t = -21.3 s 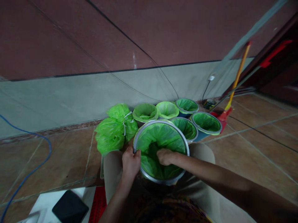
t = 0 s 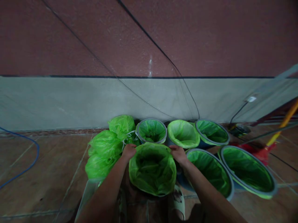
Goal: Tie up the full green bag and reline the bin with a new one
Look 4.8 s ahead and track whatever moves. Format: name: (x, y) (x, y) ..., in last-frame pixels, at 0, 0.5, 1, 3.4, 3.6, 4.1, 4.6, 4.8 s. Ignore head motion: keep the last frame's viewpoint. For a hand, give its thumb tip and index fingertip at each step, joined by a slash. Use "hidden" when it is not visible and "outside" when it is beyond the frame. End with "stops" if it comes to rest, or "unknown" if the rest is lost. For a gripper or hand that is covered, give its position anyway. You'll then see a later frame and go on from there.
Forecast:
left hand: (135, 151)/(138, 149) (141, 153)/(138, 154) (134, 149)/(138, 149) (128, 149)/(129, 148) (130, 145)/(132, 145) unknown
right hand: (169, 152)/(168, 149) (167, 150)/(169, 149) (172, 151)/(169, 151) (179, 173)/(170, 162) (179, 185)/(171, 175) (158, 165)/(160, 162) (159, 179)/(153, 169) (165, 185)/(154, 174)

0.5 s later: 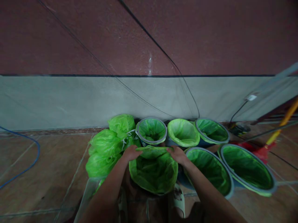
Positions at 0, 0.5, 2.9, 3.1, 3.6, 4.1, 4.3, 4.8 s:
left hand: (141, 152)/(138, 153) (134, 148)/(138, 148) (128, 147)/(129, 146) (130, 144)/(132, 144) unknown
right hand: (167, 149)/(169, 148) (172, 150)/(169, 149) (178, 171)/(170, 161) (178, 183)/(170, 173) (157, 164)/(160, 161) (159, 177)/(153, 167) (165, 183)/(154, 172) (169, 167)/(168, 170)

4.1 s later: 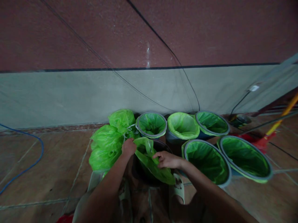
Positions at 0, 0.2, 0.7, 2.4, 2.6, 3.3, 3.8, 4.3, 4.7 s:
left hand: (132, 144)/(135, 144) (136, 136)/(140, 135) (141, 151)/(143, 145) (143, 144)/(141, 147) (144, 142)/(142, 146) (145, 153)/(145, 156) (144, 146)/(141, 145) (148, 158)/(148, 158) (144, 151)/(145, 154)
right hand: (159, 168)/(153, 159) (164, 173)/(153, 163) (168, 158)/(168, 161) (163, 145)/(162, 149) (163, 142)/(163, 146) unknown

